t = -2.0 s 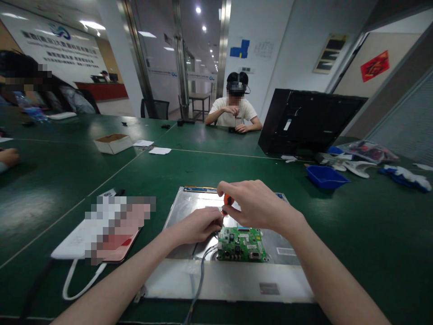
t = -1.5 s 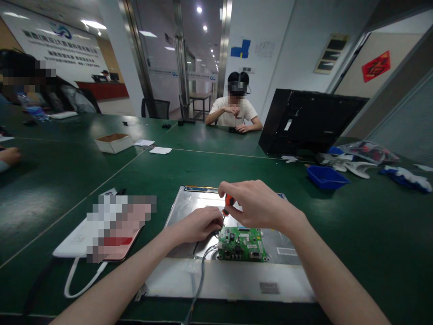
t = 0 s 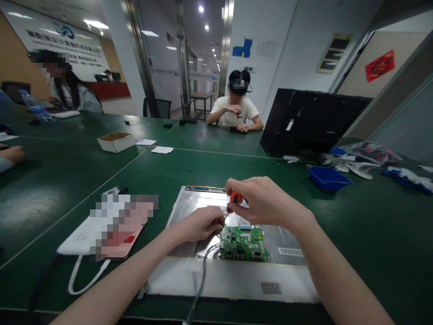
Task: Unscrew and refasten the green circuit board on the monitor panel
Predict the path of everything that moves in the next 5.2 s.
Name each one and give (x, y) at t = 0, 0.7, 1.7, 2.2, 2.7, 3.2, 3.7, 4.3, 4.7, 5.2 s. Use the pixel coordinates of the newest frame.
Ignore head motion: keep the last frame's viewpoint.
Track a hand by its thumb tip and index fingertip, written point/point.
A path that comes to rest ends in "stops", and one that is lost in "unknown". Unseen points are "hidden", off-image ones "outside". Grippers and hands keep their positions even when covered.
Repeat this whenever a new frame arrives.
orange and black screwdriver: (235, 200) (234, 201) (238, 196) (239, 196) (253, 197) (251, 197) (248, 201) (273, 234) (275, 230) (259, 231)
left hand: (220, 227)/(222, 228) (220, 226)/(224, 228) (213, 207)/(217, 209) (215, 213)/(218, 215) (218, 224)/(221, 226) (219, 252)/(226, 257) (218, 254)/(228, 255) (217, 253)/(225, 259) (216, 259)/(227, 257) (206, 271)/(229, 256)
right hand: (232, 203)/(231, 198) (232, 205)/(230, 200) (235, 200)/(235, 195) (237, 199)/(236, 194) (248, 202)/(250, 196) (247, 203)/(249, 197) (242, 208)/(245, 201) (266, 239)/(266, 227) (269, 231)/(275, 227) (251, 232)/(257, 228)

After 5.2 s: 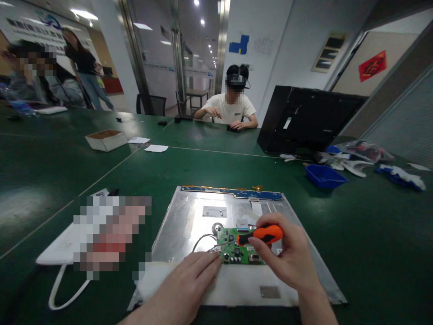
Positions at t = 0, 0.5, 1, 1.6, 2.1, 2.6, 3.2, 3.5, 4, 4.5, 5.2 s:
orange and black screwdriver: (258, 237) (256, 238) (257, 239) (256, 240) (256, 242) (255, 248) (249, 253) (245, 254) (246, 248) (244, 248) (241, 247)
left hand: (202, 278)/(226, 261) (195, 282)/(227, 263) (198, 280)/(224, 266) (204, 279)/(223, 269) (203, 279)/(224, 269) (204, 279)/(224, 269) (204, 280)/(226, 268) (205, 280)/(226, 270) (204, 280)/(225, 267) stops
right hand: (250, 237)/(256, 233) (247, 240)/(254, 236) (247, 240)/(254, 235) (247, 236)/(253, 236) (246, 239)/(253, 238) (244, 246)/(250, 244) (238, 255)/(243, 246) (235, 262)/(235, 244) (237, 255)/(235, 237) (236, 255)/(235, 237) (234, 253)/(235, 232)

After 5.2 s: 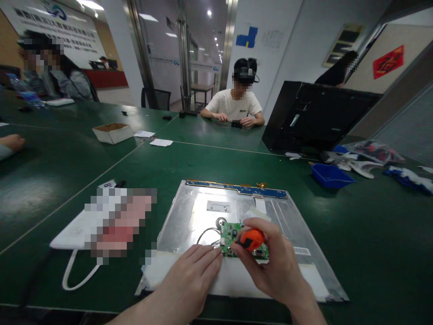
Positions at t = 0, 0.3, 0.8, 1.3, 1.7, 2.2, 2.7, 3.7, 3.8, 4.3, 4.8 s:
orange and black screwdriver: (248, 240) (248, 238) (246, 238) (245, 235) (243, 235) (242, 236) (242, 235) (240, 234) stops
right hand: (241, 246)/(243, 225) (239, 246)/(243, 226) (237, 245)/(241, 223) (237, 243)/(240, 219) (242, 244)/(237, 217) stops

